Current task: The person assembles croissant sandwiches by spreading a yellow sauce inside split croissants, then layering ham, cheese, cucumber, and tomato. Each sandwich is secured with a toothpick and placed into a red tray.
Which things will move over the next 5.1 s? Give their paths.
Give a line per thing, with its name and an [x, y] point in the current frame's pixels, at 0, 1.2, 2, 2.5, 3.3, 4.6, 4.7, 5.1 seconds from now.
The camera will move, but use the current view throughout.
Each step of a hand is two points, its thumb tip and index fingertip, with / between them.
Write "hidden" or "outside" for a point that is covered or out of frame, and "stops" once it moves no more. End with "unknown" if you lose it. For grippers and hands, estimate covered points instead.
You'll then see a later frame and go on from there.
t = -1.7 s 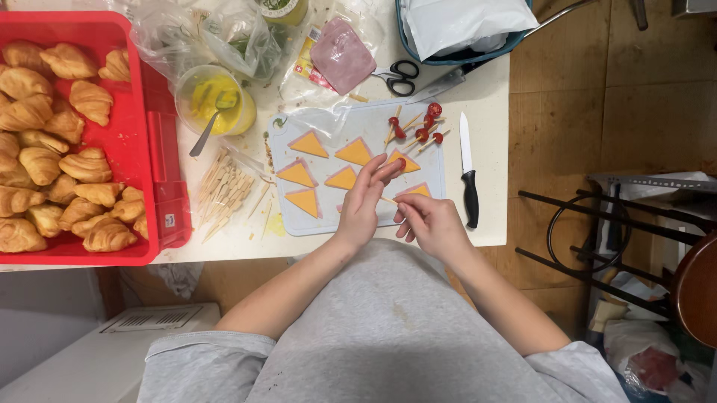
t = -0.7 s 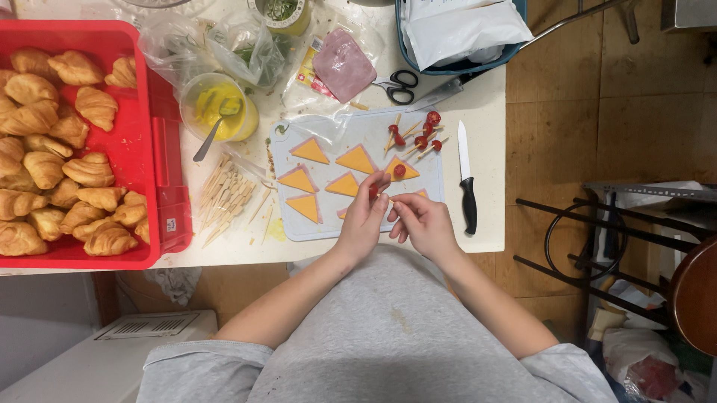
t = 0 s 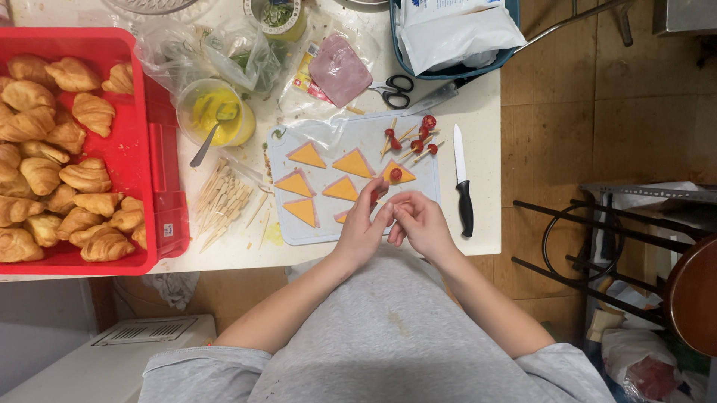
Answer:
cherry tomato half: [378, 194] [449, 187] [464, 170] stops
cherry tomato half: [395, 175] [402, 177] [345, 214] [252, 241] [247, 225] [252, 230] stops
wooden toothpick: hidden [441, 181] [423, 177] stops
wooden toothpick: hidden hidden hidden hidden [252, 241] [226, 254] stops
left hand: [389, 206]/[381, 180] [408, 185]/[405, 163] [338, 213]/[344, 205] [245, 242]/[253, 233] [237, 229]/[249, 212] [245, 237]/[252, 219] stops
right hand: [394, 206]/[389, 205] [453, 201]/[447, 208] [350, 226]/[344, 208] [287, 226]/[278, 219] [273, 241]/[278, 241] [261, 253]/[277, 260] [261, 253]/[280, 261] [258, 250]/[273, 255]

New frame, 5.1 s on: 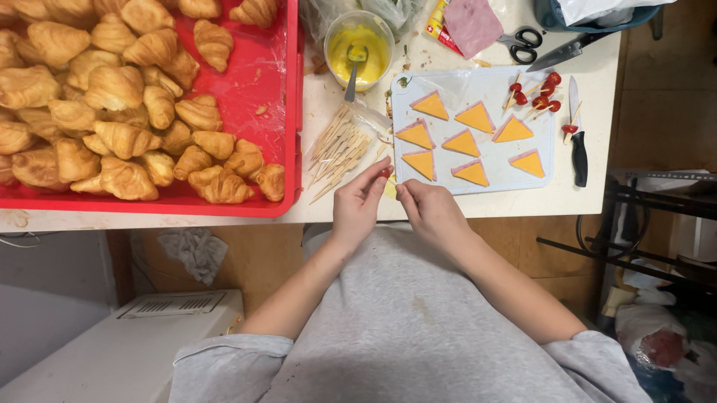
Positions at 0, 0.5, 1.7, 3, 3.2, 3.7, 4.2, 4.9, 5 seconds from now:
cherry tomato half: [385, 171] [417, 165] [552, 126] stops
cherry tomato half: [553, 78] [553, 78] [553, 78] [553, 78] [552, 90] [549, 118] [547, 144] [535, 141] [545, 148]
wooden toothpick: [394, 182] [434, 180] [576, 133] [576, 133] [576, 133] hidden hidden hidden hidden
wooden toothpick: hidden hidden hidden [554, 176] [573, 181] [572, 149] [555, 149] [597, 158] [595, 153]
black-handled paring knife: [577, 133] [577, 133] [577, 133] [577, 133] [577, 133] [577, 133] [566, 139] [556, 145] [556, 145]
left hand: [384, 178]/[387, 159] [413, 174]/[417, 156] [447, 152]/[440, 142] [536, 97]/[535, 88] [544, 83]/[538, 70] [556, 107]/[561, 112] [529, 150]/[531, 142] [541, 153]/[532, 141] [552, 136]/[544, 136]
right hand: [397, 191]/[404, 198] [436, 193]/[430, 195] [539, 123]/[535, 122] [565, 182]/[556, 183] [584, 187]/[569, 189] [587, 158]/[568, 162] [556, 159]/[548, 164] [594, 165]/[582, 173] [598, 162]/[584, 170]

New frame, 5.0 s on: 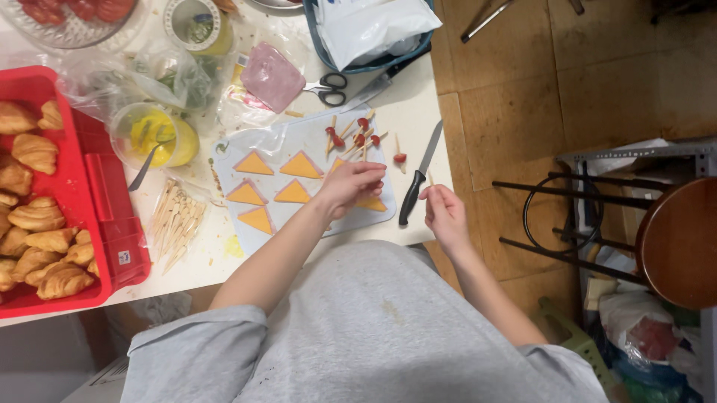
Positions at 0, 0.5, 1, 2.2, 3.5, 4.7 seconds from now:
cherry tomato half: [378, 185] [306, 202] [265, 219] hidden [311, 205] [343, 188]
wooden toothpick: [430, 180] [346, 198] [314, 210] hidden [343, 202] hidden
left hand: [383, 172]/[385, 169] [325, 184]/[337, 168] [301, 201]/[309, 182] [252, 170]/[260, 153] [330, 204]/[336, 183] [221, 241]/[212, 230]
right hand: [434, 190]/[424, 198] [354, 209]/[353, 203] [323, 225]/[323, 216] [259, 184]/[260, 186] [353, 207]/[356, 215] [351, 206]/[361, 204]

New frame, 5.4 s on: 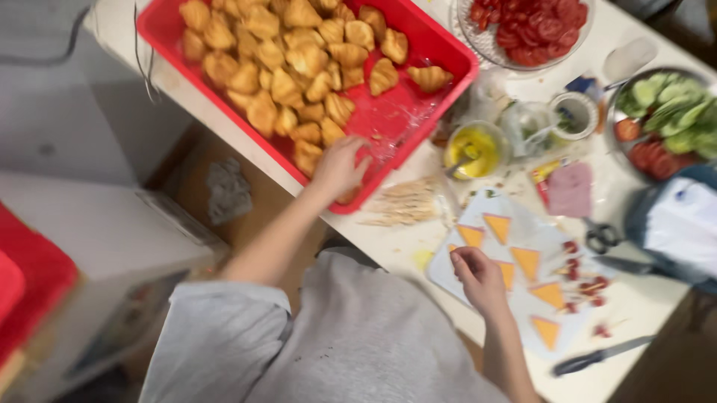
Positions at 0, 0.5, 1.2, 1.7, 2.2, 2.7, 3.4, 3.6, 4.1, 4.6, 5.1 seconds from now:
split mini croissant: hidden hidden [412, 165] [412, 167] [418, 160] [394, 137] [403, 130] [423, 139] [434, 152] [434, 150] [428, 153]
metal spoon: [459, 163] [459, 163] [459, 163] [459, 163] [459, 163] [510, 171] [529, 200] [529, 199] [463, 177] [442, 172] [454, 178]
left hand: [368, 160]/[366, 148] [339, 145]/[351, 140] [412, 170]/[428, 152] [420, 167]/[426, 155] [422, 162]/[432, 140] [395, 127]/[407, 119] [398, 110]/[413, 112] [421, 118]/[437, 124] [435, 134]/[455, 140] [434, 136]/[455, 140] [430, 139]/[448, 141]
right hand: [452, 256]/[451, 257] [404, 213]/[407, 216] [401, 187]/[433, 170] [405, 191]/[417, 177] [429, 191]/[449, 173] [519, 180]/[520, 176] [568, 231]/[553, 222] [588, 237]/[565, 227] [482, 224]/[480, 194] [456, 218]/[452, 190] [462, 220]/[460, 191]

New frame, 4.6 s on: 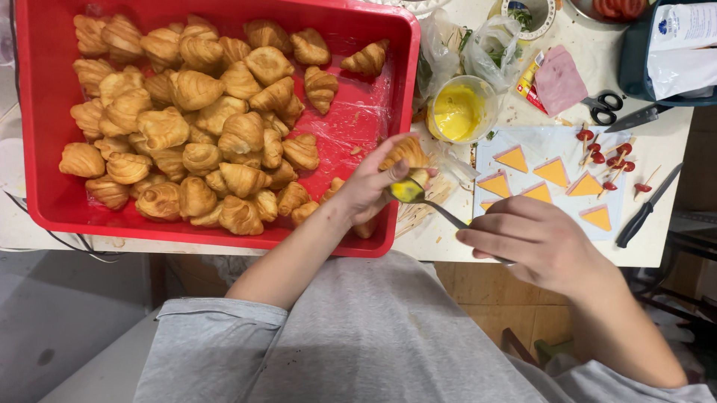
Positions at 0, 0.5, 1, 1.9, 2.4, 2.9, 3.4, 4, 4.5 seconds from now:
split mini croissant: [406, 165] [400, 169] [391, 166] [392, 167] [395, 170] [381, 174] [438, 173] [533, 164] [503, 161]
metal spoon: [441, 210] [459, 215] [445, 192] [461, 205] [425, 207] [480, 129] [457, 135] stops
left hand: [403, 159]/[417, 137] [398, 161]/[409, 139] [391, 160]/[401, 135] [392, 163]/[401, 132] [391, 165]/[408, 141] [372, 168]/[387, 142] [433, 167]/[440, 140] [542, 167]/[524, 134] [511, 163]/[492, 134]
right hand: [482, 254]/[467, 234] [491, 256]/[478, 236] [515, 216]/[508, 211] [543, 236]/[526, 225] [461, 254]/[447, 231] [498, 149]/[498, 140] [545, 183]/[551, 161] [588, 7]/outside [531, 65]/[528, 57]

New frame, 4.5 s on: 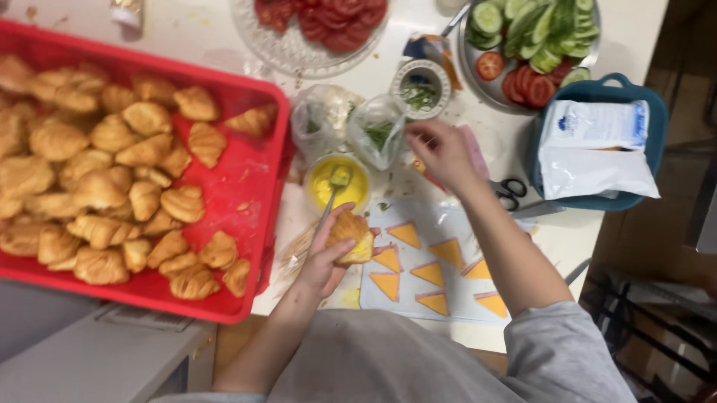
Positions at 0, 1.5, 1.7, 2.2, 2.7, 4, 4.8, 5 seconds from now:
split mini croissant: [351, 238] [248, 232] [251, 224] [248, 259] [266, 274] [247, 254] [257, 268] [255, 271]
green herb sprig: hidden [357, 130] [329, 163] [314, 230] [314, 240] [295, 232] [237, 293] [241, 291]
left hand: [352, 244]/[352, 207] [246, 239]/[258, 199] [250, 228]/[259, 190] [230, 261]/[260, 221] [258, 280]/[281, 238] [236, 251]/[259, 222] [248, 266]/[273, 234] [244, 267]/[271, 237]
right hand: [411, 140]/[409, 131] [350, 133]/[350, 125] [337, 175]/[338, 166] [323, 240]/[324, 233] [322, 249]/[322, 245] [303, 243]/[303, 243] [257, 289]/[247, 290] [258, 288]/[252, 288]

